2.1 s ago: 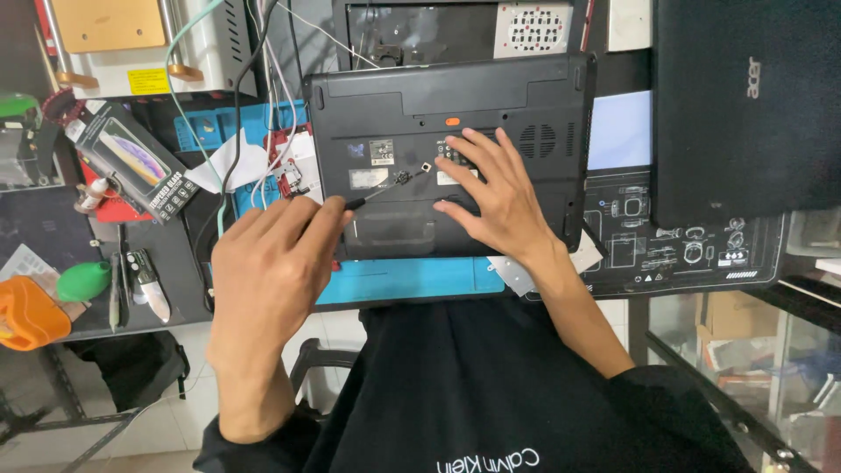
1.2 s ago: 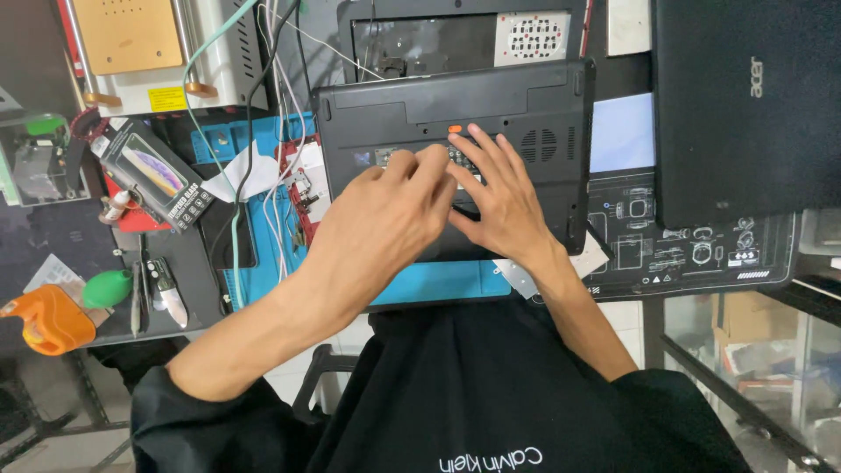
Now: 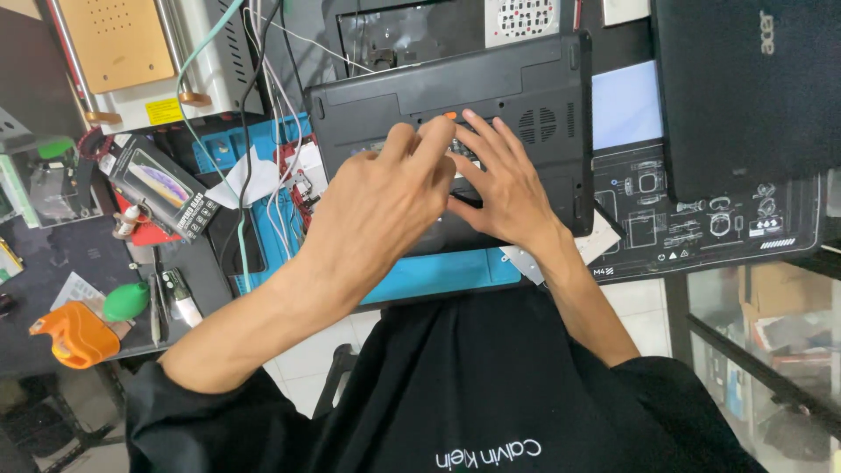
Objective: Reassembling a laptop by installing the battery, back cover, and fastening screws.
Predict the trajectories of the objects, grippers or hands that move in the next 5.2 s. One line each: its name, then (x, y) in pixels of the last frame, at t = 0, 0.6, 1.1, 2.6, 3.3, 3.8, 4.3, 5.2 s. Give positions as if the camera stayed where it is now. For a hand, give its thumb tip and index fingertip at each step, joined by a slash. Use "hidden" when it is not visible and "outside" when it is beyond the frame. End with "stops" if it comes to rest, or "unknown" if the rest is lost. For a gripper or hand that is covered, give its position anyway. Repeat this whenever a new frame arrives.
black-handled screwdriver: hidden hidden (394, 178) (366, 204) (359, 210) (361, 208) (370, 208) (365, 202)
left hand: (402, 182)/(403, 164) (400, 187)/(396, 169) (380, 201)/(373, 190) (360, 204)/(357, 199) (339, 214)/(335, 210) (341, 213)/(337, 208) (356, 214)/(347, 205) (350, 210)/(341, 199)
right hand: (446, 198)/(442, 152) (446, 201)/(442, 150) (452, 202)/(446, 157) (455, 197)/(454, 191) (460, 192)/(459, 184) (459, 190)/(460, 182) (461, 189)/(460, 181) (464, 184)/(463, 179)

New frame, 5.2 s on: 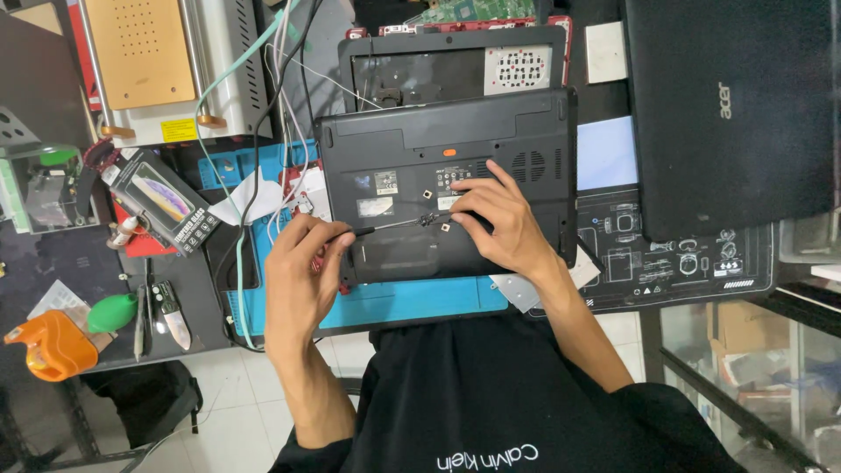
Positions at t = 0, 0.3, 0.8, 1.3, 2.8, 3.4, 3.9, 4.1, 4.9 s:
black-handled screwdriver: (367, 231) (369, 231) (350, 195) (390, 161) hidden hidden hidden (416, 159) (423, 212)
left hand: (352, 238)/(345, 228) (356, 240)/(349, 225) (339, 204)/(326, 198) (385, 178)/(374, 171) (402, 175)/(409, 147) (403, 175)/(406, 154) (399, 172)/(400, 153) (385, 176)/(391, 156) (384, 228)/(395, 208)
right hand: (457, 218)/(457, 213) (458, 218)/(458, 213) (448, 227)/(439, 187) (442, 226)/(433, 188) (440, 227)/(431, 189) (440, 228)/(431, 190) (440, 229)/(431, 191) (444, 227)/(435, 194) (453, 228)/(456, 218)

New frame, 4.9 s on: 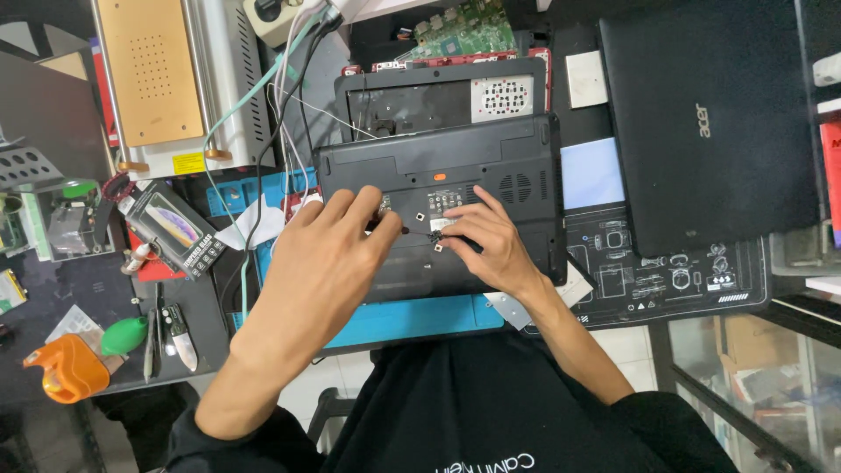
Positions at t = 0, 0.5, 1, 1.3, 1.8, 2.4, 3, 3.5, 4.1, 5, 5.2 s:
black-handled screwdriver: (403, 231) (409, 243) (416, 246) hidden hidden hidden hidden hidden hidden (333, 234) (343, 250)
left hand: (367, 246)/(377, 227) (376, 267)/(381, 252) (384, 269)/(391, 255) (416, 290)/(413, 266) (411, 292)/(416, 269) (413, 287)/(413, 269) (424, 289)/(417, 272) (414, 286)/(418, 270) (411, 283)/(411, 269) (323, 245)/(308, 243) (332, 256)/(324, 249)
right hand: (444, 245)/(446, 235) (440, 263)/(434, 228) (445, 264)/(439, 227) (444, 264)/(439, 227) (449, 262)/(445, 244) (445, 262)/(449, 245) (448, 260)/(449, 244) (448, 261)/(448, 244) (447, 263)/(449, 245) (446, 264)/(445, 253) (449, 254)/(445, 235)

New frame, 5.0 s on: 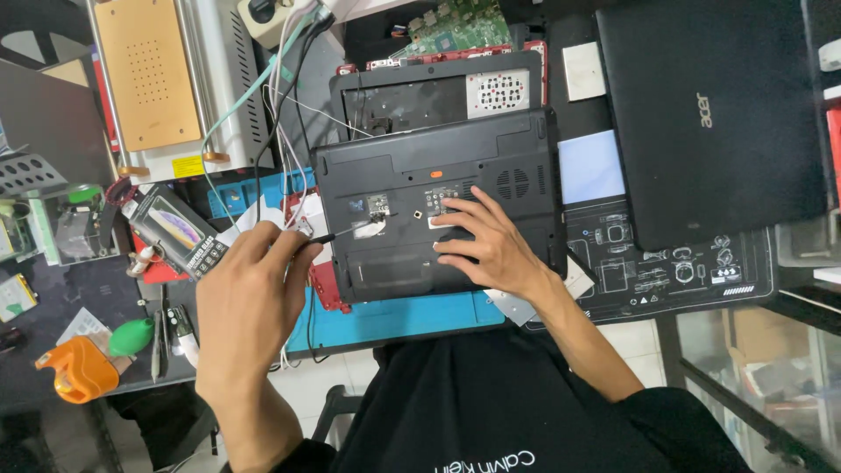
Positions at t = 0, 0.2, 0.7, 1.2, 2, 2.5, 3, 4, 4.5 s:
black-handled screwdriver: (326, 238) (337, 253) (356, 260) stops
left hand: (316, 249)/(302, 247) (327, 260)/(318, 252) (344, 267)/(339, 256) (347, 269)/(342, 260) (345, 267)/(338, 256) (339, 267)/(331, 256) (340, 269)/(333, 258) stops
right hand: (443, 264)/(441, 253) (446, 255)/(441, 236) (437, 255)/(436, 242) (439, 251)/(437, 242) (456, 234)/(454, 239) (448, 241)/(450, 230) stops

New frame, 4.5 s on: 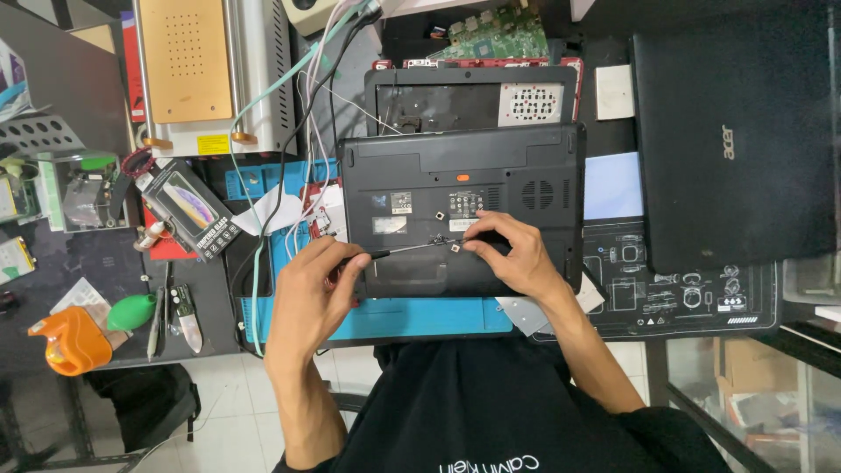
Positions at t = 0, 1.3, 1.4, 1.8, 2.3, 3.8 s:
left hand: (367, 259)/(360, 254) (374, 260)/(369, 250) (371, 260)/(364, 250) (360, 260)/(353, 252) (365, 261)/(358, 251) (379, 262)/(376, 249)
right hand: (468, 247)/(472, 235) (463, 245)/(463, 236) (463, 244)/(463, 235) (465, 242)/(468, 233) (464, 244)/(467, 235) (459, 241)/(453, 235)

